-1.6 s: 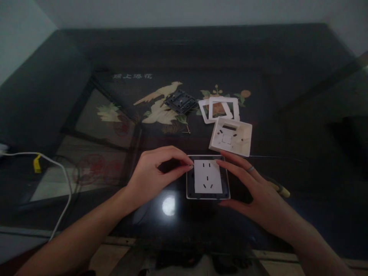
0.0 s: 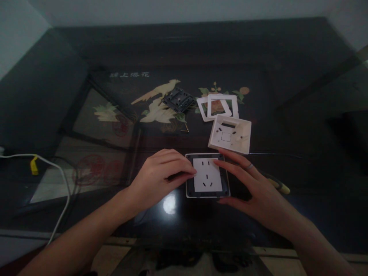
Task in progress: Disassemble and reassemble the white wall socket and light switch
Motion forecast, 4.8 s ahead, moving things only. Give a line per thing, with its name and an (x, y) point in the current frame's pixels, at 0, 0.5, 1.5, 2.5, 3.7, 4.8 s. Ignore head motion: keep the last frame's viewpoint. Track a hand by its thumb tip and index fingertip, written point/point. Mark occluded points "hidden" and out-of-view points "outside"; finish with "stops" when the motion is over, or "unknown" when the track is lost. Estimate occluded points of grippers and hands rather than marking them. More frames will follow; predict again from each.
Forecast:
yellow and black screwdriver: (275, 184) (275, 184) (275, 184) (275, 184) (161, 118) (144, 150)
left hand: (194, 172)/(197, 175) (193, 175)/(197, 176) (187, 165)/(192, 168) (230, 170)/(236, 168) (164, 102)/(133, 36) (148, 148)/(119, 107)
right hand: (220, 193)/(213, 163) (221, 193)/(213, 163) (221, 193)/(212, 163) (285, 159)/(278, 143) (228, 189)/(226, 165) (214, 191)/(208, 166)

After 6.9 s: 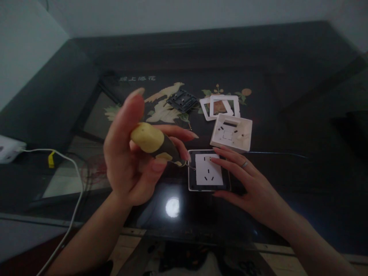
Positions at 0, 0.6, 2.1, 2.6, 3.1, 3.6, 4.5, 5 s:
yellow and black screwdriver: (163, 149) (217, 134) (195, 137) (200, 146) (198, 137) (202, 133) (193, 132) (189, 130)
left hand: (187, 185)/(182, 125) (219, 155)/(257, 128) (203, 154)/(233, 131) (210, 161)/(241, 138) (211, 156)/(233, 132) (209, 156)/(249, 114) (210, 155)/(230, 126) (206, 145)/(224, 106)

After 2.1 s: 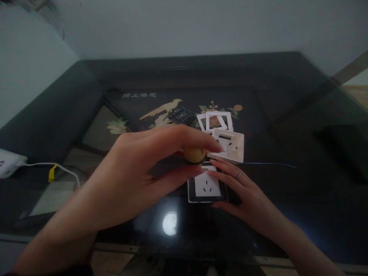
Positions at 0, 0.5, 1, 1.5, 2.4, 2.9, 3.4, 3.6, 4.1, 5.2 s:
yellow and black screwdriver: (194, 156) (198, 163) (196, 155) (199, 153) (192, 151) (189, 150) (184, 150) (199, 155) (194, 157) (188, 151)
left hand: (200, 168)/(222, 152) (206, 175)/(228, 158) (206, 171)/(222, 153) (205, 170)/(231, 141) (206, 169)/(219, 149) (202, 162)/(214, 134) (207, 167)/(203, 135) (208, 170)/(219, 142) (204, 167)/(212, 150) (207, 160)/(211, 151)

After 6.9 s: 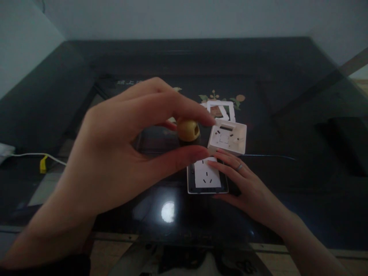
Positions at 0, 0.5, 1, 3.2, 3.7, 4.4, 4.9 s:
yellow and black screwdriver: hidden hidden hidden (197, 146) (192, 135) (192, 142) (191, 140)

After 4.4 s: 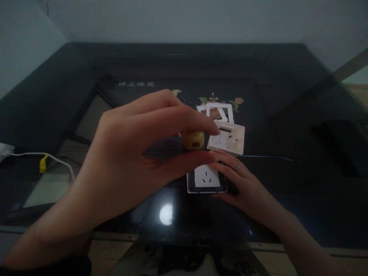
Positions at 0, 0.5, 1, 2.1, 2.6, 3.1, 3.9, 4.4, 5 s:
yellow and black screwdriver: (193, 141) (191, 139) hidden (172, 120) (172, 127) stops
white square socket cover frame: (220, 113) (220, 113) (220, 113) (220, 113) (220, 113) (220, 113) (249, 137) (271, 155) (249, 176)
left hand: (215, 153)/(220, 133) (195, 149)/(213, 123) unknown
right hand: (216, 188)/(207, 164) (216, 188)/(206, 163) (217, 190)/(206, 164) (215, 190)/(205, 164) (213, 194)/(205, 163) (237, 177)/(228, 157) unknown

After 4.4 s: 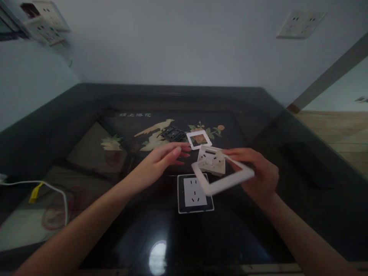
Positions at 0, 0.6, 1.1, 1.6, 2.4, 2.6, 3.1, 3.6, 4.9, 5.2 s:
white square socket cover frame: (223, 172) (208, 194) (198, 201) (199, 175) (196, 188) (195, 190) (195, 192) (196, 192) (217, 139) (218, 138)
left hand: (183, 150)/(191, 148) (188, 184)/(189, 172) (187, 183)/(191, 174) (194, 205)/(182, 155) (187, 212)/(187, 167) (185, 214)/(188, 169) (183, 217)/(189, 174) (186, 216)/(190, 173) (178, 182)/(187, 176) (178, 184)/(188, 178)
right hand: (229, 159)/(230, 159) (222, 183)/(215, 174) (214, 182)/(202, 168) (211, 183)/(210, 173) (210, 210)/(201, 175) (212, 210)/(199, 179) (207, 210)/(198, 178) (209, 211)/(198, 182) (198, 132)/(197, 127) (201, 127)/(200, 123)

